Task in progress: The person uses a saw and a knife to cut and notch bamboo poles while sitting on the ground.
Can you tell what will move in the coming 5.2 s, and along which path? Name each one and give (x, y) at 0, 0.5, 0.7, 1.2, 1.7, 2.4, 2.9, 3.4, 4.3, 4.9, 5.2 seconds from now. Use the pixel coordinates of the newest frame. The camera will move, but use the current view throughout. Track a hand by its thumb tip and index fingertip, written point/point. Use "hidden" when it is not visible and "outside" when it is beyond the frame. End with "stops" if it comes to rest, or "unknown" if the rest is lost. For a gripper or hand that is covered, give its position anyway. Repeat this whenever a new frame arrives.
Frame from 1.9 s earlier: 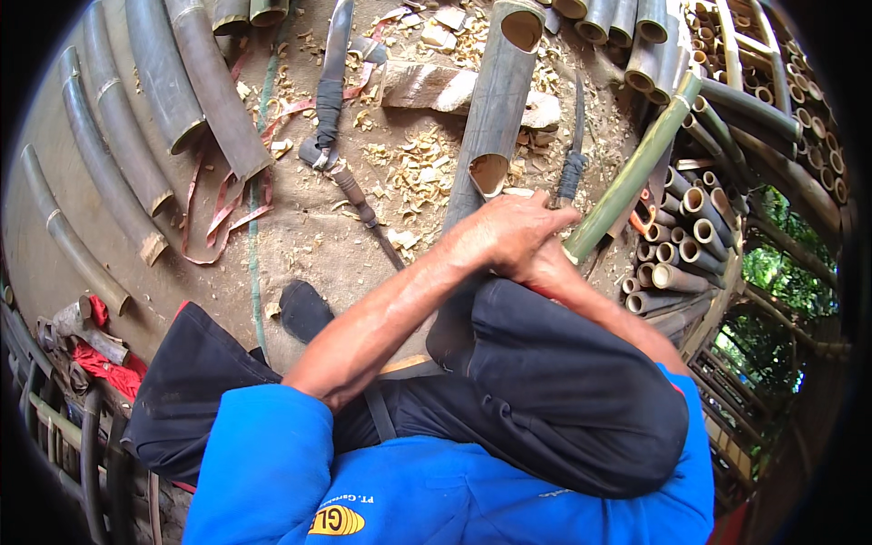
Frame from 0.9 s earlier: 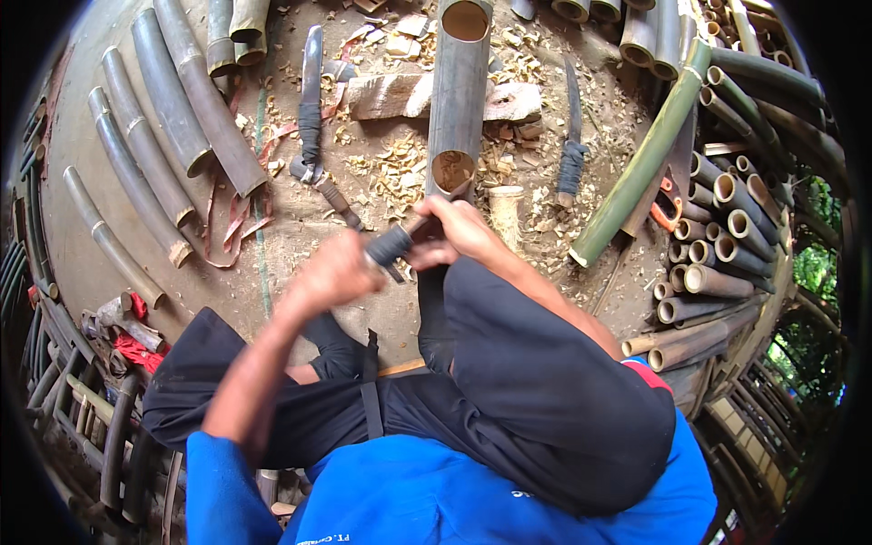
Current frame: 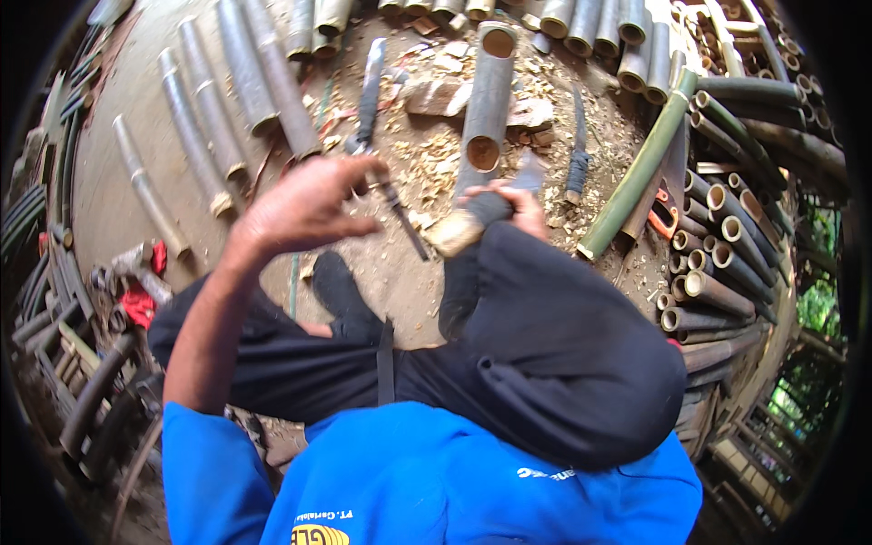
left hand: (377, 226)/(382, 176) (365, 420)/(359, 410) (369, 420)/(371, 409) (316, 364)/(314, 361) (390, 407)/(380, 395) (386, 433)/(379, 409) (388, 415)/(383, 397) (346, 417)/(353, 399) (378, 434)/(366, 411) (364, 430)/(355, 433) (371, 436)/(361, 435)
right hand: (499, 188)/(489, 182) (593, 302)/(605, 295) (555, 301)/(572, 297) (416, 423)/(383, 418) (389, 358)/(381, 352) (444, 397)/(445, 388) (419, 393)/(433, 388) (427, 402)/(432, 399) (402, 414)/(394, 417) (383, 431)/(387, 404) (383, 432)/(389, 406)

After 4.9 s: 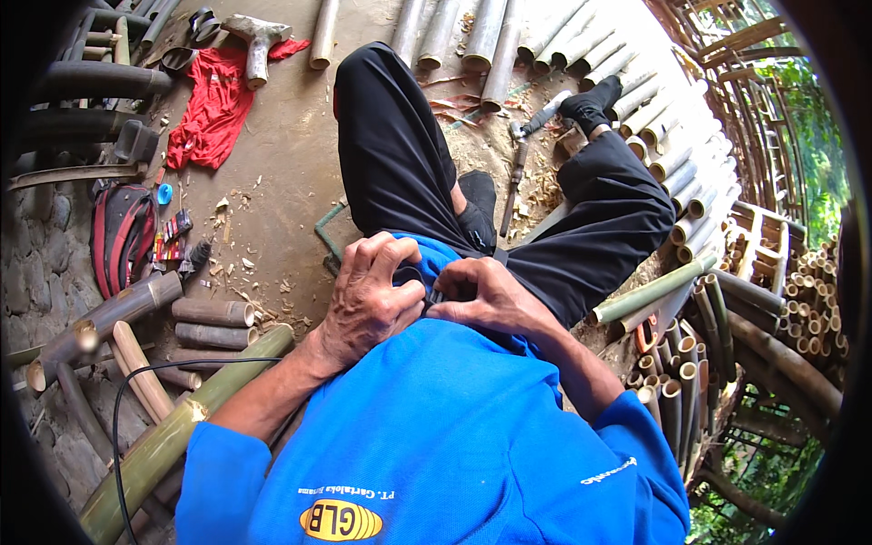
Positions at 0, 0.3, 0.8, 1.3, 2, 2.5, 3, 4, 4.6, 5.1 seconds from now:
pale wooden club: hidden hidden hidden hidden hidden hidden hidden (571, 264) (571, 264) (624, 373)
long dark chisel: (515, 183) (515, 183) (515, 183) (515, 183) (515, 183) (515, 183) (515, 183) (499, 203) (530, 110) (530, 104)
left hand: (419, 301)/(410, 295) (414, 314)/(408, 305) (416, 291)/(422, 274) (432, 309)/(435, 291) (449, 311)/(456, 274) (388, 301)/(413, 270) (428, 211)/(436, 173) (512, 182)/(494, 151) (541, 123)/(534, 99) (590, 195)/(567, 192)
right hand: (435, 315)/(448, 297) (434, 316)/(452, 298) (448, 301)/(449, 287) (447, 311)/(450, 289) (482, 308)/(481, 288) (462, 304)/(466, 289) (548, 248)/(555, 214) (556, 311)/(560, 314) (573, 345)/(594, 341) (569, 393)/(577, 409)

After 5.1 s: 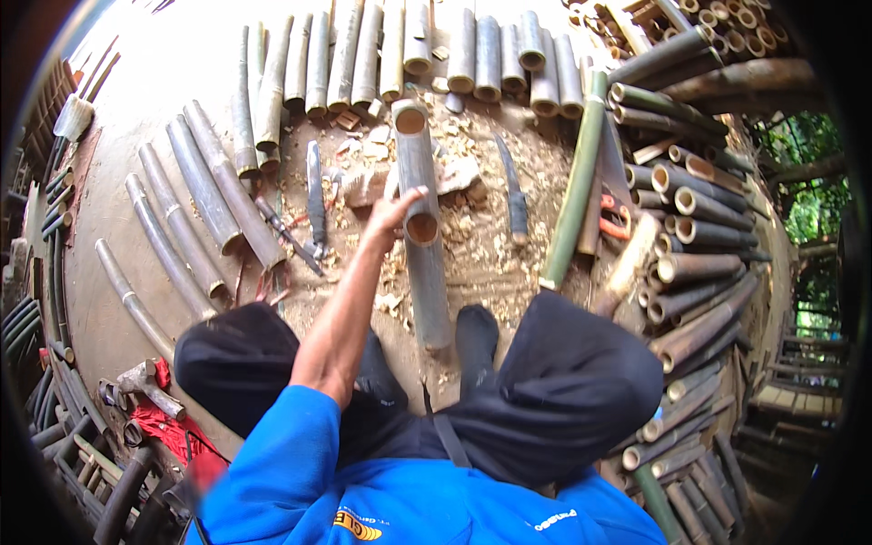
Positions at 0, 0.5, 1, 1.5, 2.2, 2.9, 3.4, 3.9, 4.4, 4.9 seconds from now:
grey bamboo pole with two holes: (422, 228) (370, 99) (200, 119) (360, 241) (384, 231) (358, 252) (355, 245) (360, 248) (355, 248) (352, 251)
hand saw with orange handle: (614, 200) (614, 200) (614, 200) (614, 200) (614, 200) (611, 186) (635, 255) (517, 284) (513, 303) (499, 281)
rough wooden support block: (388, 184) (388, 184) (395, 178) (431, 231) (428, 247) stops
pale wooden club: (627, 266) (600, 269) (605, 256) (605, 256) (634, 277) (616, 304) stops
left hand: (423, 193)/(408, 205) (412, 124)/(386, 93) (223, 104)/(207, 88) (311, 249)/(316, 247) (395, 149)/(392, 134) (446, 232)/(423, 190) (443, 223)/(425, 185) (445, 198)/(430, 195) (450, 201)/(429, 194) (450, 210)/(425, 200)
right hand: (594, 338)/(617, 334) (570, 311)/(601, 304) (455, 192)/(452, 151) (440, 266)/(460, 248) (617, 284)/(645, 278) (615, 242)/(612, 222) (630, 313)/(633, 293) (547, 347)/(547, 311) (545, 367)/(545, 331) (529, 342)/(528, 309)

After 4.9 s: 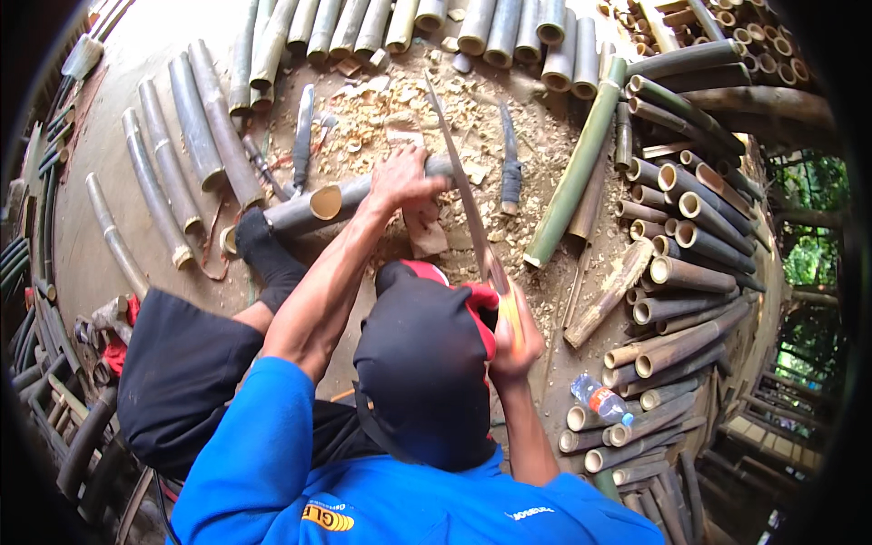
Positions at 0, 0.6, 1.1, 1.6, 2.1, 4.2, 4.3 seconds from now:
hand saw with orange handle: (482, 248) (479, 219) (482, 269) (469, 184) (475, 199) (479, 212) (480, 233)
left hand: (448, 174)/(425, 161) (428, 185)/(427, 161) (414, 173)/(410, 152) (426, 180)/(422, 148) (431, 177)/(426, 155) (428, 185)/(424, 156) (429, 185)/(424, 155)
right hand: (504, 320)/(510, 286) (499, 284)/(506, 255) (503, 332)/(509, 296) (488, 237)/(497, 205) (495, 261)/(502, 232) (487, 256)/(489, 232) (497, 286)/(499, 260)

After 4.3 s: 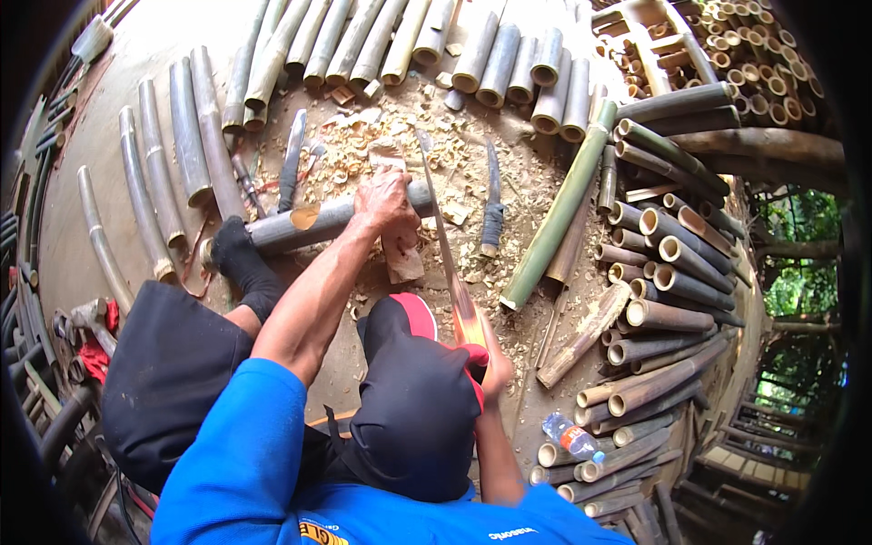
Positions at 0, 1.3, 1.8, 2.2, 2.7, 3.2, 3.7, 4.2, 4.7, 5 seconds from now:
hand saw with orange handle: (454, 279) (455, 276) (458, 283) (443, 237) (451, 259) (457, 317) (473, 224) (480, 304) (467, 253) (486, 341)
left hand: (409, 219)/(407, 189) (409, 201)/(410, 184) (410, 216)/(411, 186) (404, 212)/(403, 184) (409, 204)/(406, 179) (408, 216)/(401, 185) (432, 219)/(425, 183) (421, 220)/(416, 190) (416, 213)/(408, 180) (410, 205)/(405, 176)
right hand: (469, 329)/(474, 302) (464, 309)/(464, 293) (463, 341)/(474, 314) (451, 289)/(455, 269) (465, 310)/(465, 290) (472, 390)/(479, 360) (472, 258)/(474, 244) (489, 365)/(494, 336) (471, 310)/(473, 288) (493, 398)/(500, 366)

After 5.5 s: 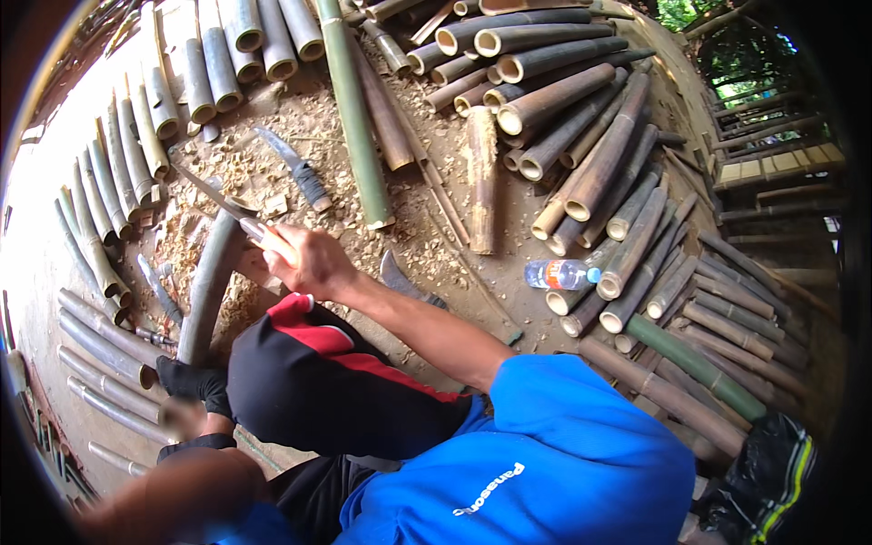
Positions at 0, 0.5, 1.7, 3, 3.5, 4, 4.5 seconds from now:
grey bamboo pole with two holes: (208, 283) (208, 283) (208, 283) (204, 304) stops
hand saw with orange handle: (241, 218) (238, 223) (246, 230) (249, 224) (236, 217) (262, 233) (330, 282)
left hand: (183, 302)/(165, 288) (207, 331)/(192, 320) (145, 375)/(132, 366) (250, 243)/(230, 231) (248, 236)/(228, 226) (249, 239)/(225, 223) (245, 245)/(227, 231)
right hand: (267, 256)/(269, 237) (261, 255)/(256, 241) (269, 258)/(263, 236) (286, 253)/(281, 238) (259, 239)/(261, 232) (298, 262)/(293, 238) (375, 317)/(360, 283)

